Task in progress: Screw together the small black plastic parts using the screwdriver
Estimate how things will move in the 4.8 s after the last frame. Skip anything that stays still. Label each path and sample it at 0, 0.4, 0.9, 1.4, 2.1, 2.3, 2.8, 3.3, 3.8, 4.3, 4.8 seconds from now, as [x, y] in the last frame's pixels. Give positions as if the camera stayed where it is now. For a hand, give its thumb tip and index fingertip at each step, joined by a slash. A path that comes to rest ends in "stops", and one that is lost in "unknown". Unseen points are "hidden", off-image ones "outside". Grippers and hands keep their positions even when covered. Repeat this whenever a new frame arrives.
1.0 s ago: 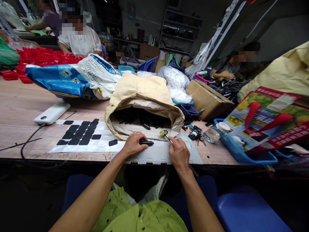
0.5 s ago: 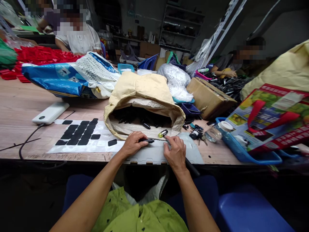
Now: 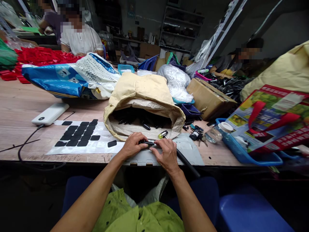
small yellow-faced mallet with black handle: [176, 149] [176, 149] [170, 142] [169, 142] [167, 141] [168, 141] [168, 141] [167, 140] [154, 143] [162, 141] [167, 141]
small black plastic part: [148, 143] [149, 144] [151, 152] hidden hidden hidden hidden hidden hidden hidden hidden
left hand: [147, 144]/[148, 142] [146, 145]/[147, 144] [151, 156]/[153, 154] unknown
right hand: [152, 148]/[155, 143] [151, 146]/[153, 147] [166, 140]/[168, 136] [166, 141]/[167, 138] [166, 141]/[167, 138] [167, 140]/[167, 137] [167, 141]/[168, 138] [169, 141]/[166, 136] [158, 144]/[153, 137] [164, 143]/[160, 136] [167, 141]/[165, 135]

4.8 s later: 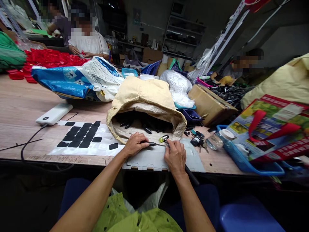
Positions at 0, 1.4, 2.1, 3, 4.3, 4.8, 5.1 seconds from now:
small yellow-faced mallet with black handle: [168, 146] [176, 154] stops
right hand: [168, 146]/[166, 139] [154, 146]/[154, 146] [152, 145]/[152, 146] [161, 142]/[157, 136] [159, 141]/[154, 140] stops

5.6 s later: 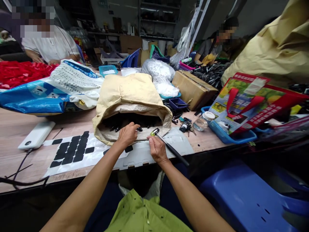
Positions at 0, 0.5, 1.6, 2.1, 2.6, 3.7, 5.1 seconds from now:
small yellow-faced mallet with black handle: [167, 144] [167, 144] [151, 148] [150, 147] [163, 134] stops
small black plastic part: [139, 129] [140, 133] [141, 144] [141, 143] [142, 145] [141, 143] hidden
left hand: [137, 130]/[140, 126] [142, 137]/[141, 134] [141, 146]/[143, 143] [141, 145]/[143, 143] [140, 148]/[141, 144] [141, 144]/[141, 142] [140, 128]/[139, 126]
right hand: [151, 139]/[146, 138] [153, 138]/[147, 137] [155, 152]/[150, 144] [154, 153]/[149, 145] [166, 137]/[164, 132] stops

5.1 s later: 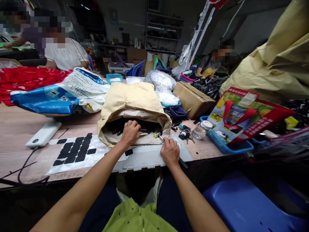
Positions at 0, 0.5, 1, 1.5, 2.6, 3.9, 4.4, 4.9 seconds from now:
small yellow-faced mallet with black handle: [163, 140] [162, 141] [147, 151] [149, 152] [163, 141] stops
small black plastic part: [142, 131] [141, 150] [139, 148] [140, 149] [139, 147] hidden hidden hidden
left hand: [141, 133]/[140, 131] [142, 151]/[140, 148] [140, 151]/[140, 147] [140, 151]/[140, 147] [137, 144]/[135, 151] [148, 193]/[150, 190] [121, 131]/[119, 132] [145, 150]/[143, 148]
right hand: [165, 143]/[164, 139] [165, 143]/[163, 138] [151, 155]/[146, 147] [153, 155]/[149, 148] [165, 144]/[164, 139] stops

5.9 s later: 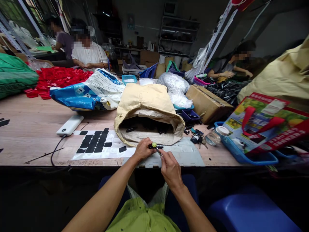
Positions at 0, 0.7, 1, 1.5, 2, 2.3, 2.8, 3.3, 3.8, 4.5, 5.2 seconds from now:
small yellow-faced mallet with black handle: [159, 153] [175, 142] [174, 142] [175, 143] [175, 142] [175, 143] [175, 143] [175, 143] [175, 143] [176, 144] [161, 153]
small black plastic part: [154, 147] [155, 147] [155, 148] [156, 148] [154, 146] [160, 162] hidden hidden hidden hidden hidden
small black plastic part: hidden hidden hidden hidden hidden hidden hidden [140, 132] [148, 136] [157, 147] [156, 147]
left hand: [156, 149]/[154, 149] [152, 151]/[155, 147] [151, 151]/[156, 146] [154, 150]/[155, 147] [152, 149]/[153, 145] [158, 161]/[157, 165] [152, 179]/[148, 190] [142, 132]/[141, 129] [150, 138]/[149, 137] [157, 149]/[157, 146] [156, 149]/[156, 145]
right hand: [164, 156]/[160, 149] [178, 145]/[175, 140] [177, 146]/[176, 141] [177, 146]/[176, 141] [177, 146]/[176, 141] [177, 146]/[176, 141] [177, 146]/[176, 141] [177, 146]/[176, 140] [177, 146]/[176, 141] [178, 147]/[175, 141] [166, 157]/[162, 150]

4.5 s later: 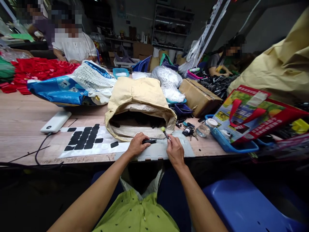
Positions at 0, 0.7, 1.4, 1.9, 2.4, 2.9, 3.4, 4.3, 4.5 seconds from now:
small yellow-faced mallet with black handle: [168, 137] [153, 146] [166, 137] [166, 137] [166, 137] [166, 137] [166, 137] [163, 139] [152, 143]
small black plastic part: [150, 141] [148, 140] [148, 135] [148, 136] hidden hidden hidden hidden hidden
small black plastic part: hidden hidden hidden hidden hidden hidden [138, 131] [147, 141] [145, 140]
left hand: [149, 143]/[149, 140] [148, 143]/[148, 138] [144, 133]/[145, 141] [144, 133]/[145, 141] [145, 174]/[143, 179] [128, 124]/[126, 122] [139, 134]/[142, 128] [146, 143]/[145, 140] [146, 143]/[145, 140]
right hand: [170, 140]/[167, 134] [157, 149]/[154, 143] [168, 140]/[167, 135] [168, 140]/[167, 136] [168, 140]/[167, 136] [168, 140]/[167, 136] [168, 140]/[167, 136] [165, 141]/[162, 137] [156, 147]/[152, 140]

